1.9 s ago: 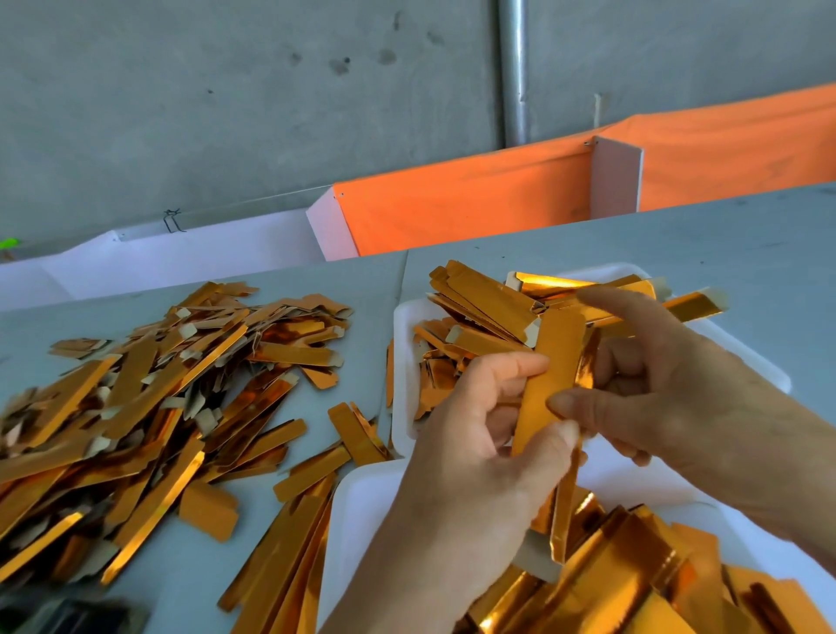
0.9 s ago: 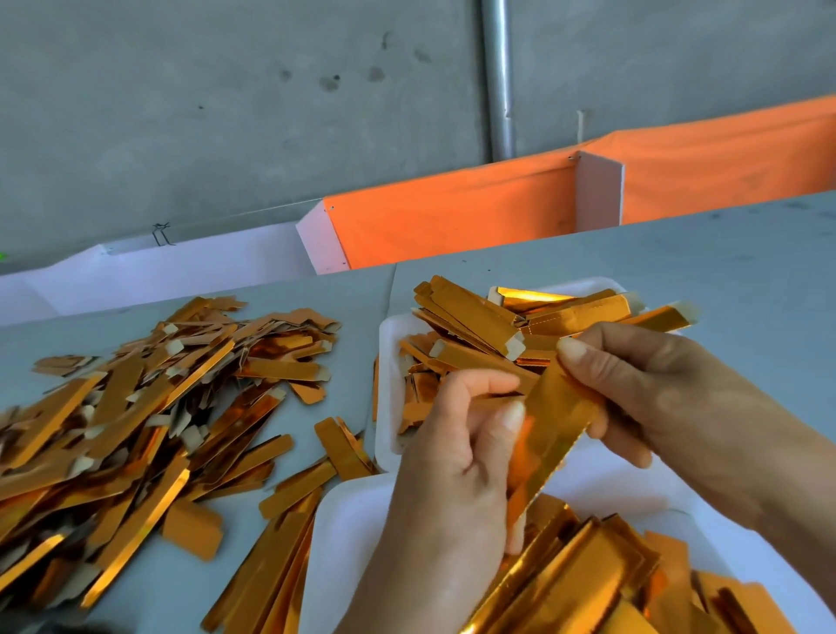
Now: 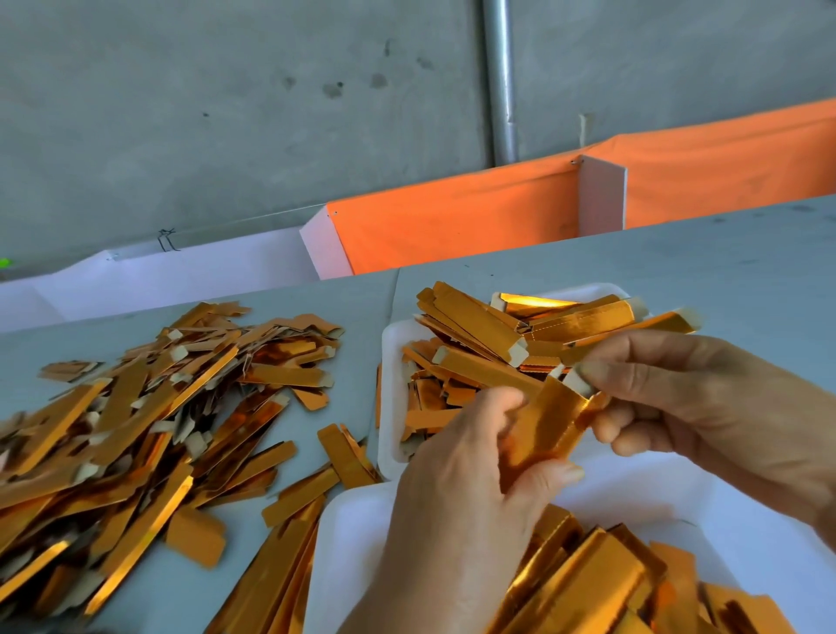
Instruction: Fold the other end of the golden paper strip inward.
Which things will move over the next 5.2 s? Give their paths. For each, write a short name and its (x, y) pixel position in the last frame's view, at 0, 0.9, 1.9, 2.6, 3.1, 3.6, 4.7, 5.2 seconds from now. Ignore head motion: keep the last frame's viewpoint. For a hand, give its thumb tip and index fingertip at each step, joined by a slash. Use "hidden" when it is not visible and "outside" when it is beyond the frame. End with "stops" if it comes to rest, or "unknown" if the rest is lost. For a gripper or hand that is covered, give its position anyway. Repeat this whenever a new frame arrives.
golden paper strip: (542, 429) (532, 417) (532, 426) (537, 433) (546, 439) (548, 440) (514, 398) (558, 428)
left hand: (598, 456)/(549, 390) (557, 440)/(563, 371) (548, 452)/(564, 408) (549, 459)/(568, 416) (557, 456)/(590, 413) (566, 462)/(598, 411) (521, 411)/(543, 359) (627, 458)/(585, 382)
right hand: (595, 375)/(573, 397) (598, 386)/(582, 380) (603, 382)/(573, 389) (590, 420)/(584, 410) (577, 409)/(575, 399) (585, 392)/(590, 399) (571, 370)/(553, 358) (593, 374)/(563, 372)

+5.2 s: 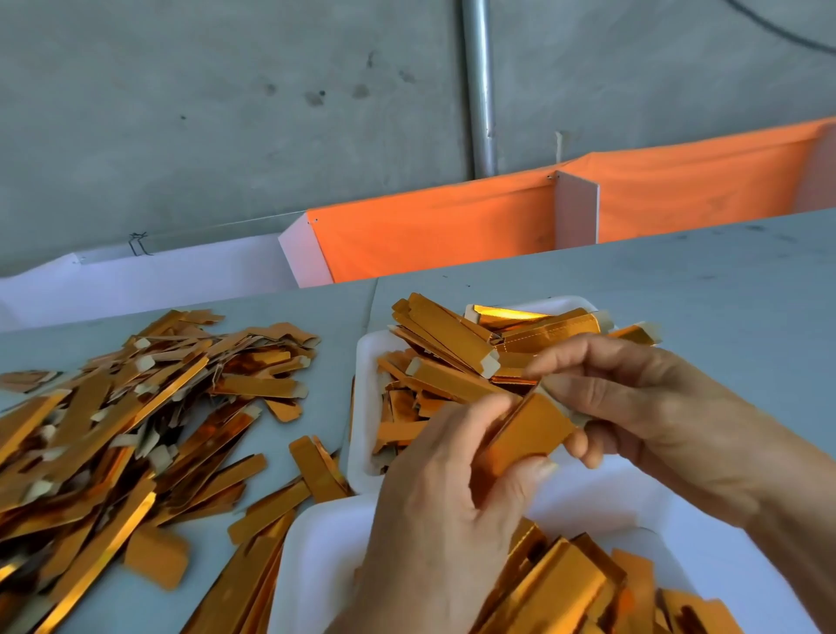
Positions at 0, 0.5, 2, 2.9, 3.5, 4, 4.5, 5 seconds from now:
golden paper strip: (520, 442) (497, 433) (498, 438) (495, 445) (499, 456) (498, 448) (499, 451) (493, 445)
left hand: (582, 471)/(546, 396) (542, 451)/(522, 370) (547, 450)/(534, 397) (541, 453)/(549, 409) (550, 466)/(545, 407) (550, 472)/(538, 402) (551, 468)/(537, 433) (541, 458)/(537, 422)
right hand: (553, 388)/(526, 386) (519, 419)/(511, 402) (545, 413)/(537, 410) (560, 413)/(525, 411) (539, 450)/(538, 437) (546, 452)/(541, 428) (543, 437)/(535, 432) (543, 420)/(523, 414)

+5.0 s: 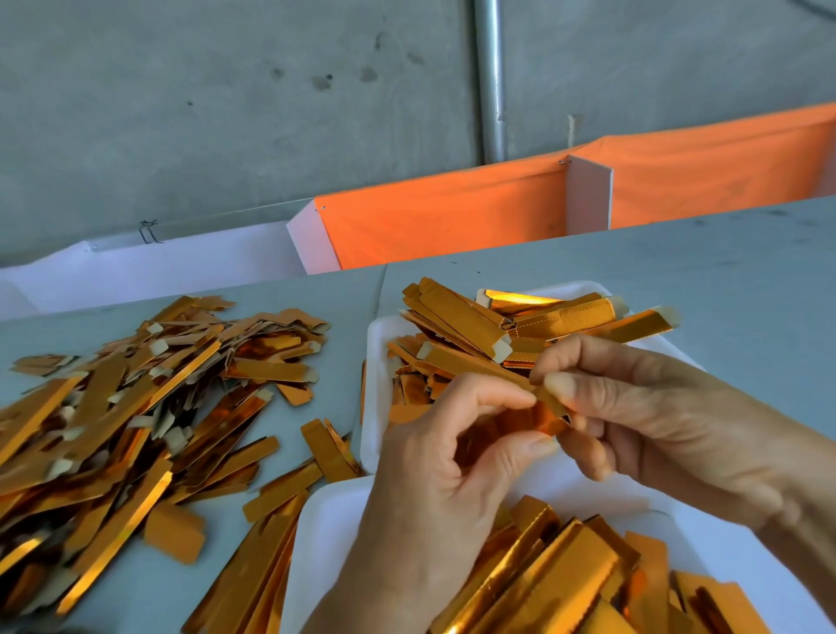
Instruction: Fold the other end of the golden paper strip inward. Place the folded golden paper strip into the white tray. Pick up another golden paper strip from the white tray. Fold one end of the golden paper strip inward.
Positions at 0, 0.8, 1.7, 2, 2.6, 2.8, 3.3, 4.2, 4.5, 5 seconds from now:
golden paper strip: (509, 425) (532, 563) stops
golden paper strip: (409, 413) (409, 413) (519, 390) (539, 392) (526, 391) (531, 386) (520, 397) (522, 405) (522, 405) (531, 425)
left hand: (560, 436)/(556, 401) (599, 470)/(566, 455) (491, 413)/(484, 379) (549, 433)/(538, 427) (511, 396)/(546, 365) (551, 422)/(565, 386) (536, 420)/(520, 341) (537, 443)/(555, 373) (530, 440)/(552, 372) (540, 459)/(573, 389)
right hand: (562, 398)/(540, 394) (613, 314)/(611, 333) (554, 404)/(537, 400) (585, 358)/(567, 354) (594, 392)/(538, 377) (577, 382)/(533, 383) (581, 374)/(543, 386) (612, 397)/(562, 371) (603, 395)/(557, 366) (558, 402)/(577, 405)

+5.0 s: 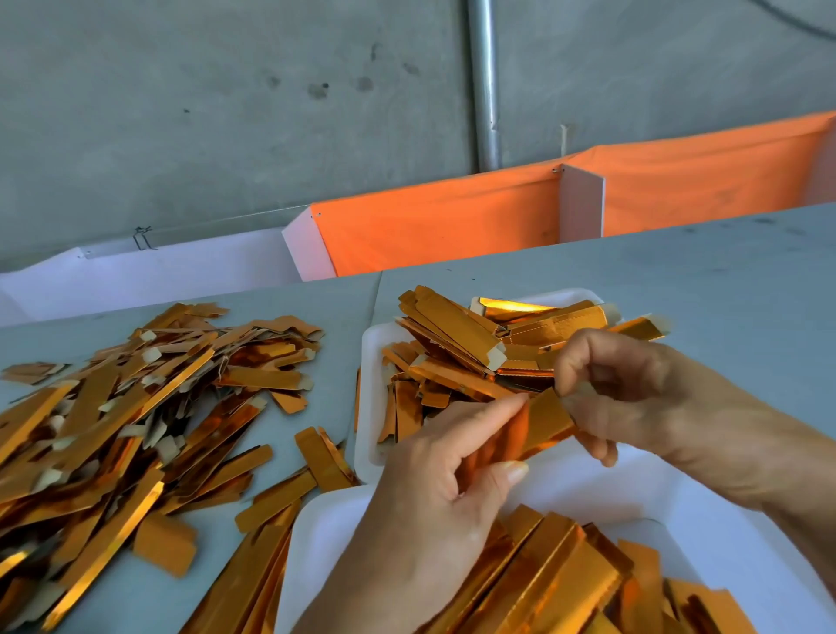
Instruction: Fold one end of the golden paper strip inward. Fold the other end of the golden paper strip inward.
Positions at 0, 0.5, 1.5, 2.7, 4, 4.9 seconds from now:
golden paper strip: (522, 434) (517, 433) (518, 436) (519, 437) (524, 430) (495, 430)
left hand: (533, 467)/(565, 397) (534, 466)/(550, 391) (525, 458)/(546, 417) (537, 459)/(528, 380) (525, 419)/(538, 385) (535, 455)/(535, 397)
right hand: (550, 410)/(568, 413) (580, 408)/(545, 393) (551, 413)/(547, 400) (582, 405)/(556, 419) (549, 390)/(530, 390) (547, 427)/(533, 398)

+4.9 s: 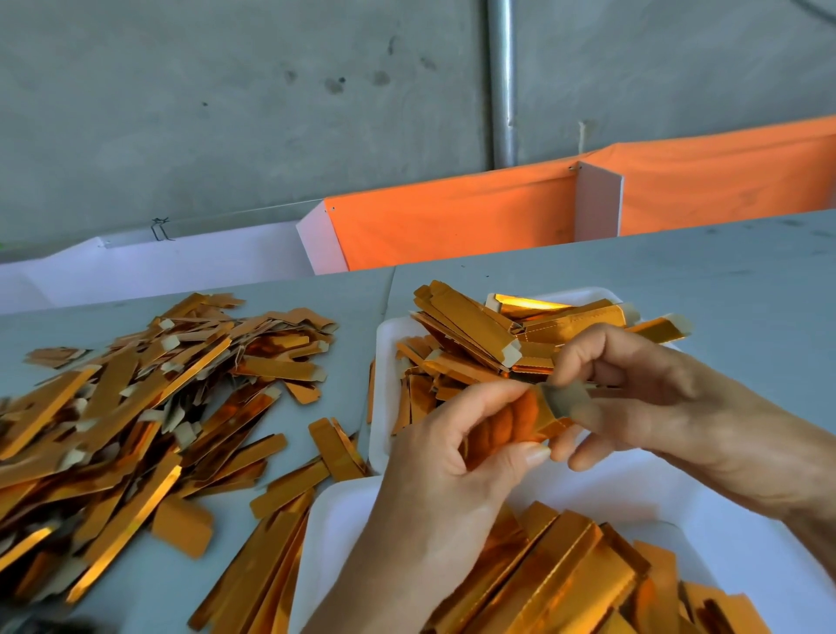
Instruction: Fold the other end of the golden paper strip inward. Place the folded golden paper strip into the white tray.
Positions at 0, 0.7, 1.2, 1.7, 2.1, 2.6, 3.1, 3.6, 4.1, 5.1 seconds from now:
golden paper strip: (513, 425) (525, 436) (546, 441) (549, 441) (546, 443) (547, 448) (547, 446) (558, 447) (556, 436) (580, 516)
left hand: (553, 451)/(555, 393) (545, 460)/(556, 397) (553, 470)/(589, 423) (564, 466)/(565, 424) (557, 462)/(569, 413) (566, 472)/(574, 417) (570, 472)/(574, 413) (560, 472)/(575, 427) (588, 470)/(589, 416) (625, 495)/(596, 437)
right hand: (568, 423)/(554, 393) (563, 411)/(551, 411) (560, 433)/(561, 420) (558, 420)/(561, 417) (552, 426)/(556, 419) (556, 430)/(555, 425) (573, 423)/(555, 414) (579, 447)/(552, 427) (603, 413)/(574, 404) (598, 350)/(586, 359)

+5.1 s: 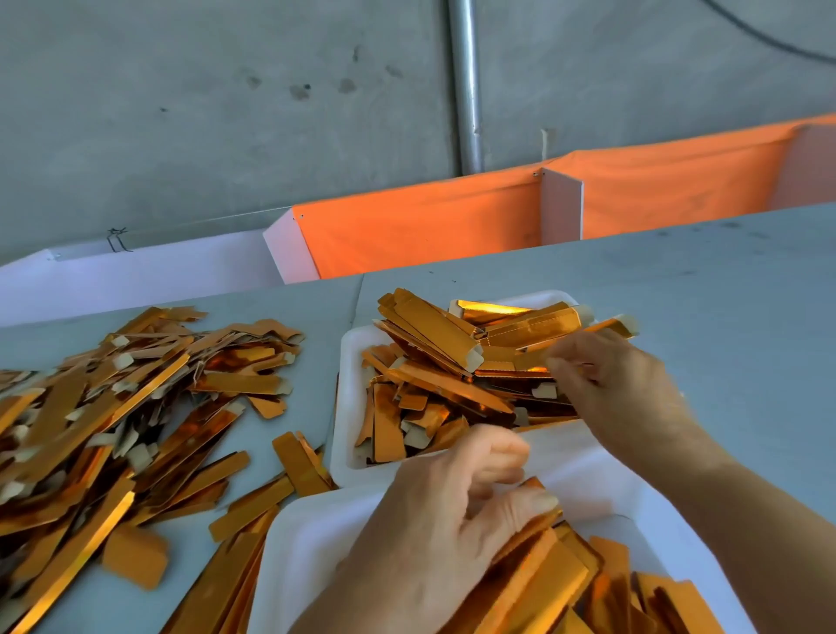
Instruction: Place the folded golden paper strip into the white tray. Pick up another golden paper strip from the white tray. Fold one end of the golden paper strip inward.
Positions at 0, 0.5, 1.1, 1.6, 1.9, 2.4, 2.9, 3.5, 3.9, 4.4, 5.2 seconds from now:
golden paper strip: (520, 520) (503, 534) stops
golden paper strip: (581, 340) (585, 336) (569, 348) (542, 336) (493, 361) (456, 392) (476, 411) (479, 409) (484, 406) (481, 413) (488, 418)
left hand: (569, 496)/(547, 439) (504, 456)/(526, 451) (504, 454)/(527, 452) (487, 441)/(514, 439) (453, 397)/(453, 362) (434, 403)/(439, 363) (461, 417)/(487, 364) (464, 415)/(472, 330) (503, 433)/(474, 332) (508, 425)/(472, 355) (522, 445)/(484, 345)
right hand: (552, 353)/(542, 362) (510, 398)/(514, 350) (506, 401)/(516, 352) (540, 353)/(520, 356) (509, 392)/(497, 398) (485, 359)/(473, 328) (490, 394)/(504, 389) (498, 390)/(497, 385) (505, 401)/(494, 405) (491, 387)/(483, 415) (498, 390)/(490, 414)

